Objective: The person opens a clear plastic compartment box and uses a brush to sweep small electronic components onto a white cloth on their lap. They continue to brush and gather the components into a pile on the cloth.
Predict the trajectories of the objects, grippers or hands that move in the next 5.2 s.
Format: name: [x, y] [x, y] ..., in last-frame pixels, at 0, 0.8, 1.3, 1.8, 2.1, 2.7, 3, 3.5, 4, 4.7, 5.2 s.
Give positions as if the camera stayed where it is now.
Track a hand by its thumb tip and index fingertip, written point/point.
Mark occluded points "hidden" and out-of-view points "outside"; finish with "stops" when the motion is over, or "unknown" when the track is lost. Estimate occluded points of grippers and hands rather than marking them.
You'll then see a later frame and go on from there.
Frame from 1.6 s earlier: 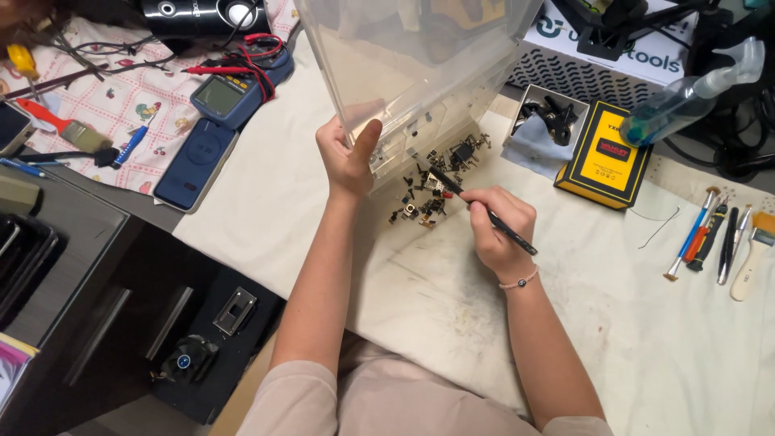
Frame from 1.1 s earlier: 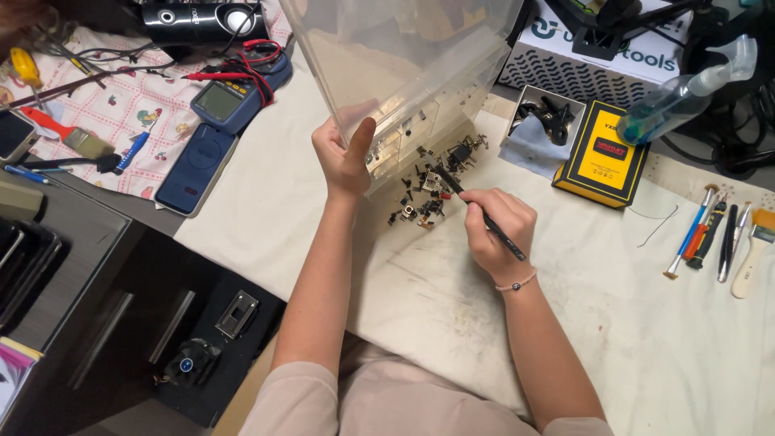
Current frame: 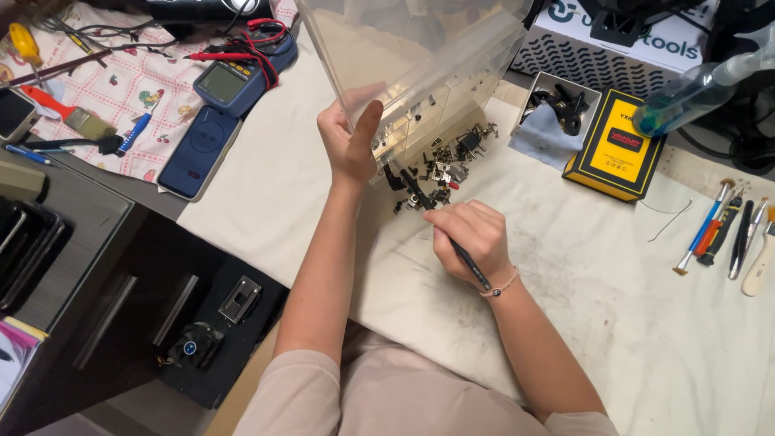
clear plastic compartment box: [418, 63] [415, 50] [430, 54] [433, 57] [428, 68] [426, 83] [426, 84] [424, 88] stops
thin black-handled brush: [443, 228] [445, 228] [451, 234] [439, 230] [436, 227] [448, 218] [438, 221] [439, 220] [484, 257] [449, 224] [466, 238]
pile of small electronic components: [438, 171] [435, 167] [431, 177] [425, 180] [426, 177] [428, 179] [430, 177] [425, 177] [431, 177] stops
left hand: [381, 102]/[385, 86] [379, 106]/[385, 86] [379, 105]/[388, 90] [378, 111]/[391, 100] [379, 104]/[388, 90] stops
right hand: [437, 223]/[423, 219] [445, 235]/[431, 230] [450, 235]/[437, 232] [436, 226]/[423, 223] [440, 220]/[426, 216] [456, 217]/[439, 212] [441, 217]/[423, 217] [441, 219]/[425, 217] [489, 248]/[469, 250] [453, 226]/[438, 222] [472, 238]/[455, 238]

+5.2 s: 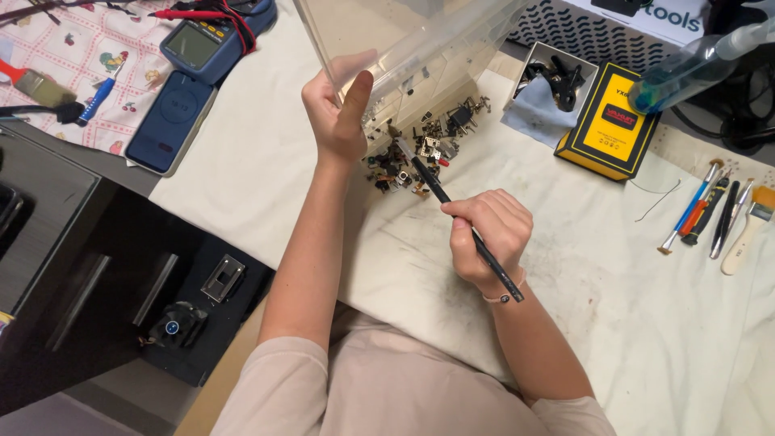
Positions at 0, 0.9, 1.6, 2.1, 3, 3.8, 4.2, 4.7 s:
clear plastic compartment box: [409, 51] [414, 53] [414, 50] [414, 49] [418, 46] outside outside outside
thin black-handled brush: [458, 216] [458, 214] [468, 225] [461, 227] [456, 170] [466, 165] [498, 189] [467, 174]
left hand: [367, 73]/[376, 55] [368, 77]/[374, 56] [368, 75]/[376, 56] [367, 75]/[376, 56] [374, 80]/[379, 60] [376, 79]/[381, 70] [366, 70]/[374, 54] [367, 72]/[377, 53]
right hand: [464, 215]/[446, 216] [467, 215]/[449, 212] [471, 220]/[453, 221] [465, 219]/[448, 222] [457, 174]/[444, 162] [470, 174]/[456, 159] [507, 186]/[485, 184] [472, 177]/[454, 176]

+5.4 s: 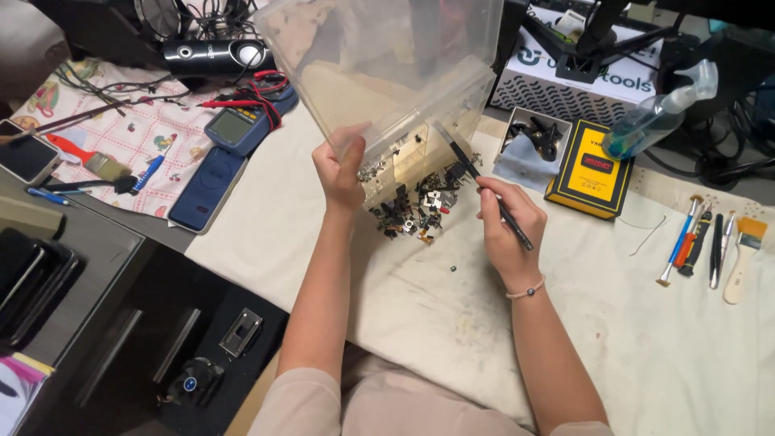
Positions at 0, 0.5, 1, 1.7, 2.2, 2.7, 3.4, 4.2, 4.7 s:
clear plastic compartment box: [390, 85] [399, 95] [405, 103] [407, 98] [414, 83] [417, 83] [414, 83] [415, 91] [410, 99]
thin black-handled brush: [482, 184] [482, 196] [481, 194] [500, 187] [509, 192] [512, 187] [554, 201] [521, 179] [516, 171]
left hand: [360, 140]/[371, 133] [370, 138]/[378, 124] [376, 146]/[381, 128] [377, 148]/[381, 131] [377, 148]/[381, 134] [375, 143]/[383, 135] [377, 146]/[385, 138] stops
right hand: [489, 189]/[479, 180] [490, 195]/[477, 189] [484, 197]/[476, 185] [509, 187]/[501, 179] [515, 188]/[507, 183] [517, 185]/[509, 180] [578, 183]/[555, 194] [530, 178]/[518, 171] [530, 180]/[515, 166]

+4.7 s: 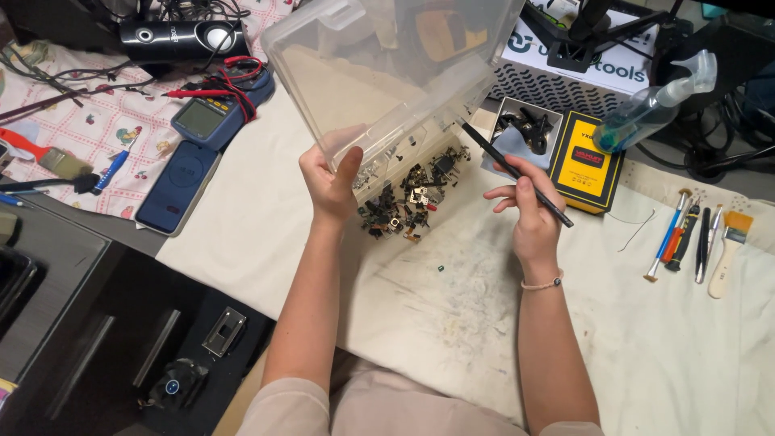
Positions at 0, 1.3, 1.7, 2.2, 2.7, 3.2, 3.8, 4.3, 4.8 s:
clear plastic compartment box: [394, 90] [392, 91] [391, 91] [394, 90] [397, 71] [401, 75] [399, 80] [404, 78] [414, 51]
thin black-handled brush: [509, 166] [522, 174] [517, 171] [538, 179] [539, 174] [551, 179] [549, 185] [497, 219] [448, 241]
left hand: [356, 148]/[364, 128] [358, 151]/[365, 128] [358, 152]/[367, 128] [358, 148]/[366, 125] [359, 120]/[373, 102] [360, 118]/[374, 99] [357, 112]/[371, 101] [353, 112]/[367, 100] [354, 119]/[364, 107]
right hand: [524, 176]/[507, 159] [535, 181]/[517, 165] [532, 179]/[513, 163] [558, 181]/[534, 172] [557, 180]/[535, 170] [571, 186]/[548, 174] [572, 188]/[545, 184] [522, 227]/[496, 217] [465, 254]/[443, 243]

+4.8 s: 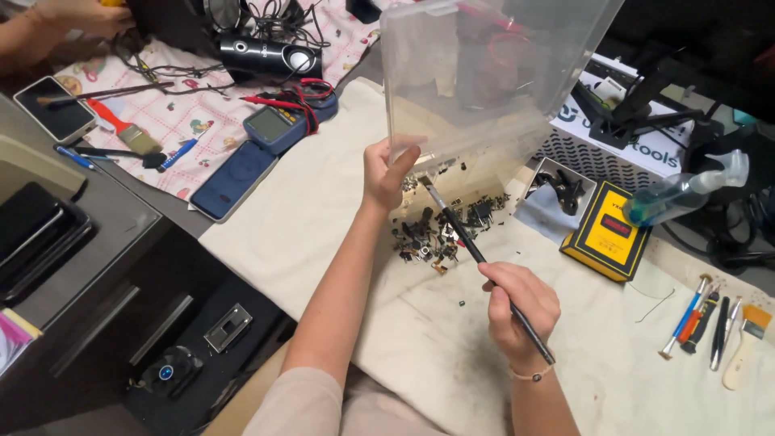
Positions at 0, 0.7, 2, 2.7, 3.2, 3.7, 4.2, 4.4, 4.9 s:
clear plastic compartment box: [482, 102] [484, 114] [486, 119] [479, 132] [473, 134] [471, 134] stops
thin black-handled brush: [488, 270] [476, 259] [475, 273] [462, 268] [484, 275] [465, 260] [469, 255] [477, 262] [480, 261]
right hand: [503, 284]/[482, 271] [479, 269]/[467, 250] [479, 284]/[463, 267] [469, 286]/[456, 258] [491, 292]/[478, 267] [470, 280]/[456, 251] [474, 276]/[465, 246] [486, 280]/[473, 256] [490, 281]/[477, 259]

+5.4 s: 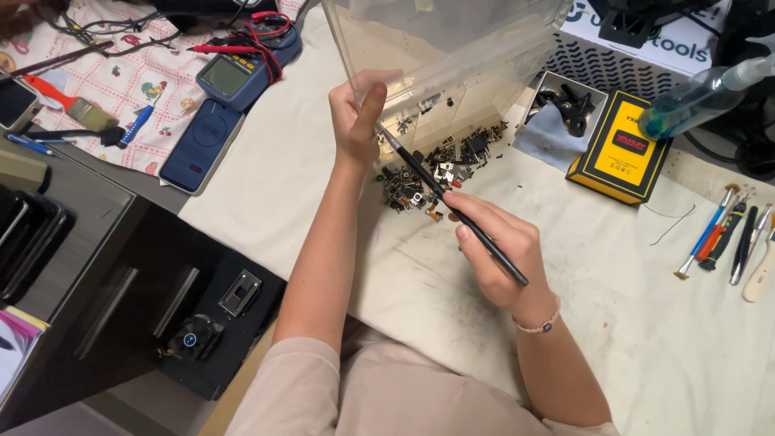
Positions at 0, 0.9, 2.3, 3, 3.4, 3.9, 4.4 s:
thin black-handled brush: [452, 203] [456, 195] [464, 197] [466, 201] [496, 210] [451, 213] [473, 233]
right hand: [463, 227]/[449, 200] [463, 217]/[451, 190] [482, 208]/[465, 189] [484, 211]/[467, 195] [517, 213]/[495, 199] [463, 230]/[449, 211] [486, 241]/[467, 228]

